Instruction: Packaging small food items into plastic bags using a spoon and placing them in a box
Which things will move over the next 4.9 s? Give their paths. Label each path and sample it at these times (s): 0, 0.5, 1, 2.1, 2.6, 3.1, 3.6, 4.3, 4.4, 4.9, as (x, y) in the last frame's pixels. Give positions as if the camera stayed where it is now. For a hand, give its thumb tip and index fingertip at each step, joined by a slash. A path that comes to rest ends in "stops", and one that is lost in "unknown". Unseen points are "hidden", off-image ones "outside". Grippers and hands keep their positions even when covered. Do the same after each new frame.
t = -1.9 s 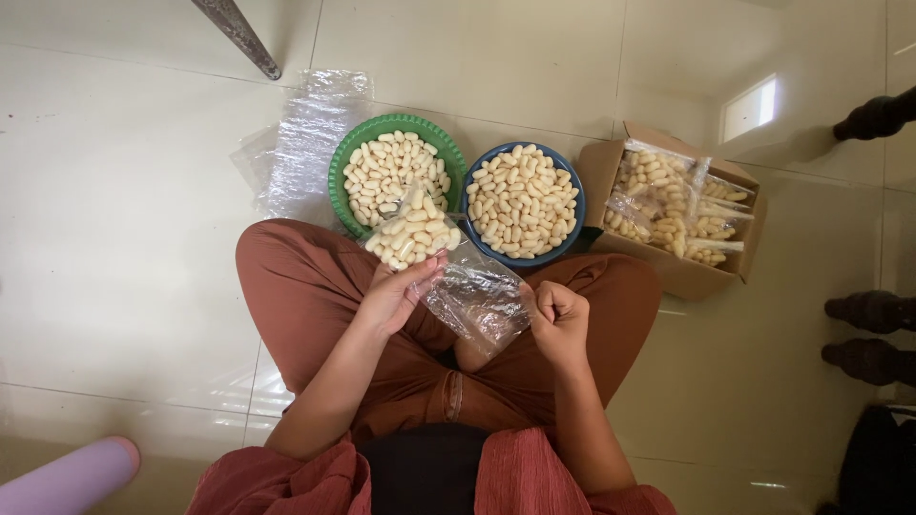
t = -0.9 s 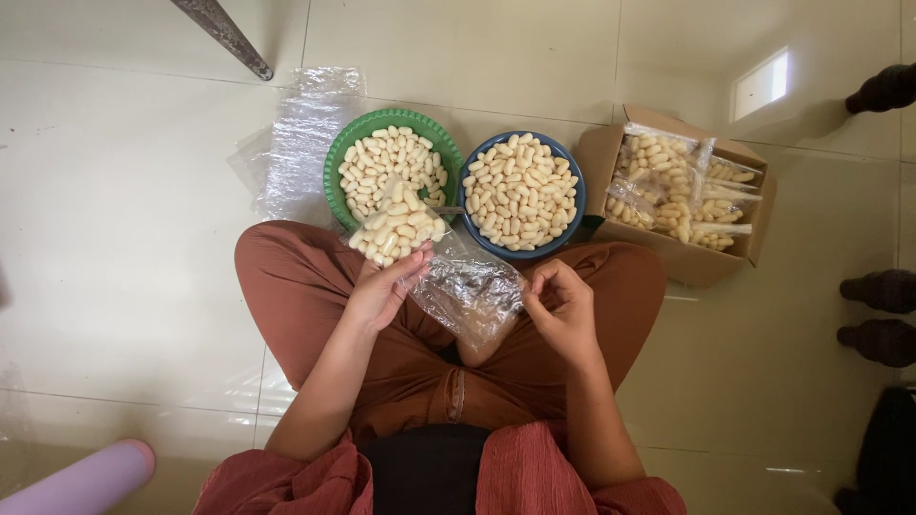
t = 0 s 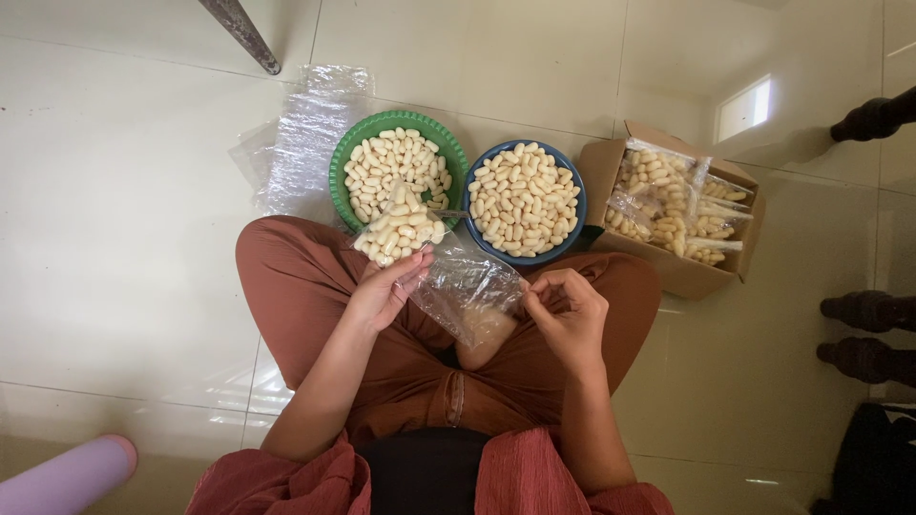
clear plastic bag of pale snacks: (426, 253) (438, 257) (426, 245) (413, 245) (405, 241) (406, 240) (411, 242) (414, 240) (419, 239) (512, 237)
left hand: (423, 256)/(420, 247) (431, 258)/(429, 250) (417, 241)/(412, 237) (404, 245)/(399, 239) (398, 243)/(380, 235) (397, 241)/(382, 233) (402, 243)/(395, 239) (404, 243)/(399, 240) (408, 240)/(402, 236) (451, 270)/(439, 247)
right hand: (525, 285)/(534, 291) (528, 288)/(548, 302) (553, 280)/(580, 293) (521, 308)/(503, 303) (546, 281)/(538, 271) (500, 295)/(548, 247) (495, 302)/(514, 261) (563, 282)/(568, 257) (536, 291)/(571, 242) (563, 253)/(543, 240)

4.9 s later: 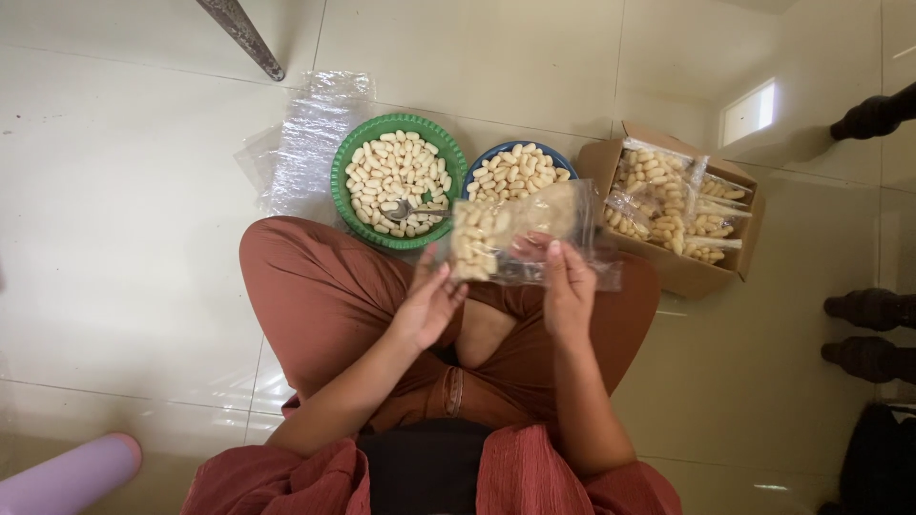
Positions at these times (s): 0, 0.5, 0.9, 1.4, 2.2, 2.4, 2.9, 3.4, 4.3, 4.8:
clear plastic bag of pale snacks: (508, 235) (495, 284) (482, 273) (482, 289) (469, 280) (468, 289) (471, 277) (476, 276) (468, 304) (471, 293)
left hand: (449, 267)/(437, 246) (474, 278)/(474, 272) (464, 264)/(462, 256) (468, 291)/(474, 279) (439, 278)/(444, 269) (434, 271)/(438, 262) (436, 258)/(441, 248) (451, 266)/(459, 258) (458, 289)/(452, 273) (436, 270)/(450, 259)
right hand: (558, 249)/(538, 236) (533, 244)/(515, 250) (498, 270)/(489, 268) (591, 238)/(607, 211) (510, 274)/(515, 244) (515, 258)/(511, 257) (472, 288)/(476, 268) (507, 268)/(493, 268) (504, 291)/(504, 285) (501, 284)/(501, 261)

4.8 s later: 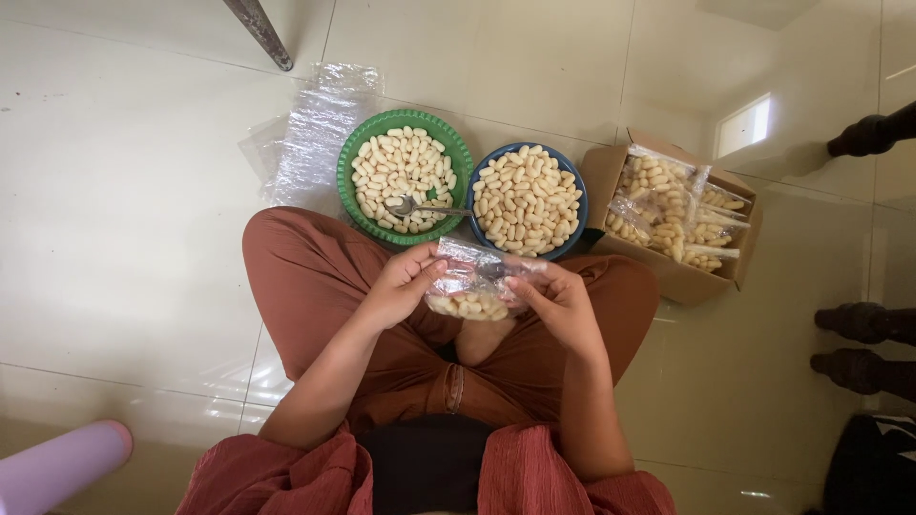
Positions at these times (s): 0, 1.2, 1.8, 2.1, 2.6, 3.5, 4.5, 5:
clear plastic bag of pale snacks: (477, 288) (472, 295) (475, 312) (473, 302) (474, 294) (468, 304) (473, 297) (467, 305)
left hand: (443, 263)/(456, 253) (455, 284)/(438, 289) (443, 284)/(467, 282) (443, 282)/(461, 270) (451, 282)/(450, 271) (434, 269)/(449, 268) (447, 281)/(452, 265) (441, 282)/(446, 274)
right hand: (507, 280)/(508, 256) (504, 287)/(520, 273) (516, 304)/(511, 298) (517, 294)/(516, 290) (508, 290)/(517, 272) (517, 285)/(510, 284) (498, 289)/(497, 278) (503, 300)/(497, 295)

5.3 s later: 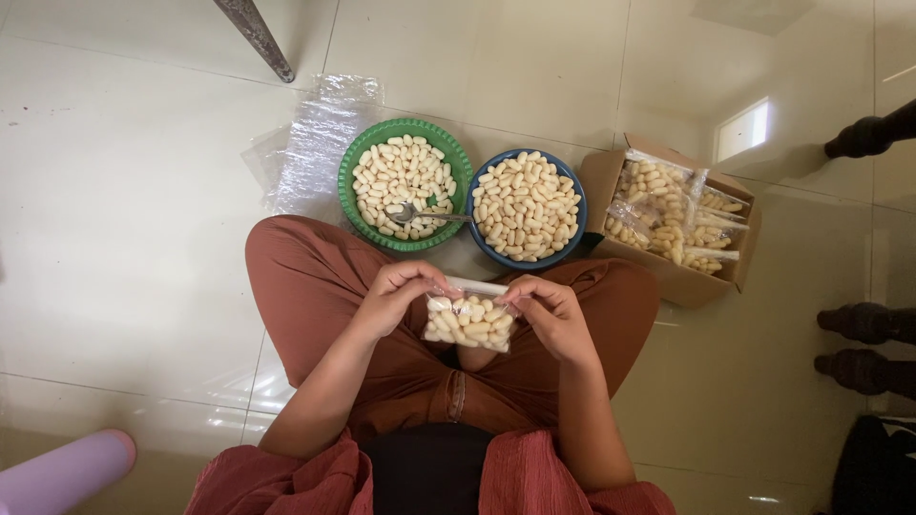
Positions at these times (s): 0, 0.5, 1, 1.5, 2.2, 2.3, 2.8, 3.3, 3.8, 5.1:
clear plastic bag of pale snacks: (469, 316) (468, 303) (469, 311) (472, 309) (468, 273) (481, 262) (533, 271) (495, 293) (481, 299) (526, 247)
left hand: (440, 279)/(452, 284) (447, 285)/(447, 263) (439, 279)/(454, 275) (463, 268)/(477, 301) (455, 265)/(460, 250) (467, 279)/(474, 247) (485, 299)/(488, 252) (463, 293)/(461, 263) (471, 301)/(463, 263) (494, 249)/(477, 219)
right hand: (511, 299)/(504, 302) (506, 289)/(498, 259) (520, 284)/(498, 278) (522, 285)/(498, 281) (479, 286)/(481, 253) (477, 286)/(488, 246) (515, 281)/(525, 246) (486, 303)/(486, 268) (477, 309)/(484, 274) (544, 229)/(548, 220)

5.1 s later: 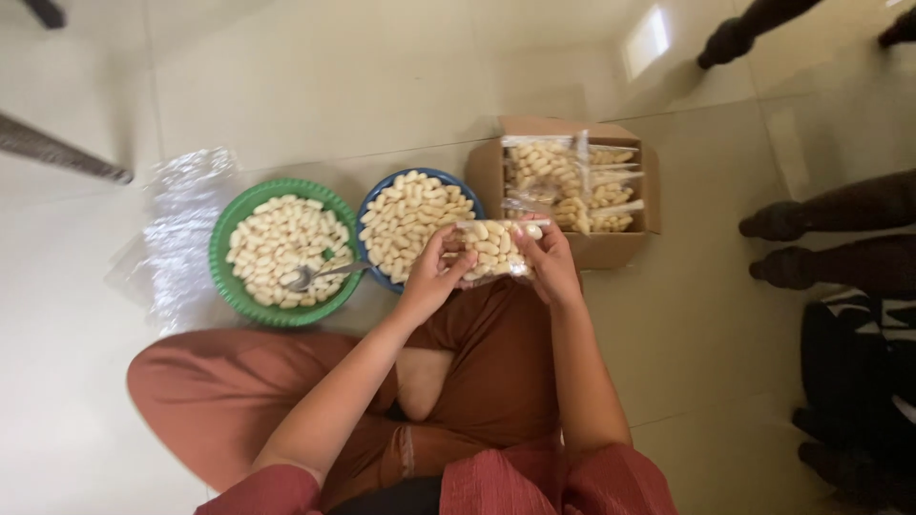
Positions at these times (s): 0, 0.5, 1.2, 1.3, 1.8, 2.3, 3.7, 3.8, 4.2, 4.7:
clear plastic bag of pale snacks: (497, 249) (497, 219) (625, 214) stops
empty clear plastic bag: hidden hidden hidden hidden hidden (342, 176) (491, 262) (482, 262) (443, 264) (453, 269)
left hand: (473, 254)/(455, 226) (490, 248)/(483, 197) (468, 255)/(465, 216) (448, 257)/(444, 229) (373, 215)/(357, 194) (356, 194)/(359, 180) (446, 292)/(449, 286) (439, 290)/(441, 280) (425, 300)/(426, 303) (424, 266)/(411, 264)
right hand: (522, 230)/(526, 221) (502, 198)/(512, 189) (486, 225)/(497, 202) (475, 238)/(483, 215) (454, 250)/(450, 232) (488, 275)/(481, 260) (460, 292)/(490, 274) (449, 299)/(481, 273) (465, 294)/(460, 253) (450, 296)/(442, 297)

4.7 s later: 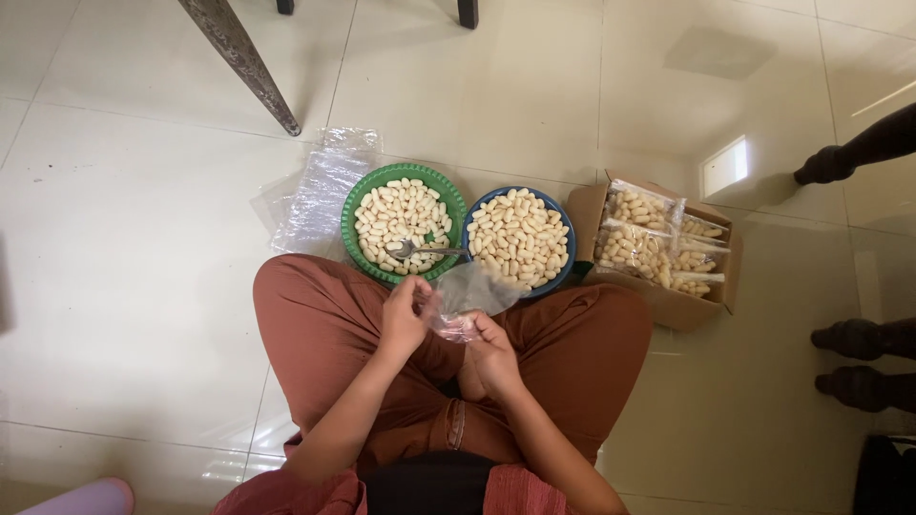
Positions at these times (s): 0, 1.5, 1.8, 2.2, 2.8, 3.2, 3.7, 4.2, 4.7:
empty clear plastic bag: (469, 299) (472, 346) (461, 327) (466, 355) (448, 310) (446, 315) (448, 291) (468, 269) (449, 277)
left hand: (441, 296)/(429, 293) (473, 374)/(487, 374) (452, 342)/(483, 310) (462, 384)/(472, 382) (444, 331)/(473, 308) (449, 344)/(483, 333) (408, 280)/(414, 265) (448, 301)/(436, 303) (419, 296)/(406, 306)
right hand: (466, 325)/(458, 326) (459, 311)/(458, 320) (445, 315)/(440, 325) (440, 314)/(433, 326) (490, 280)/(466, 263) (461, 331)/(463, 287) (487, 308)/(485, 300) stops

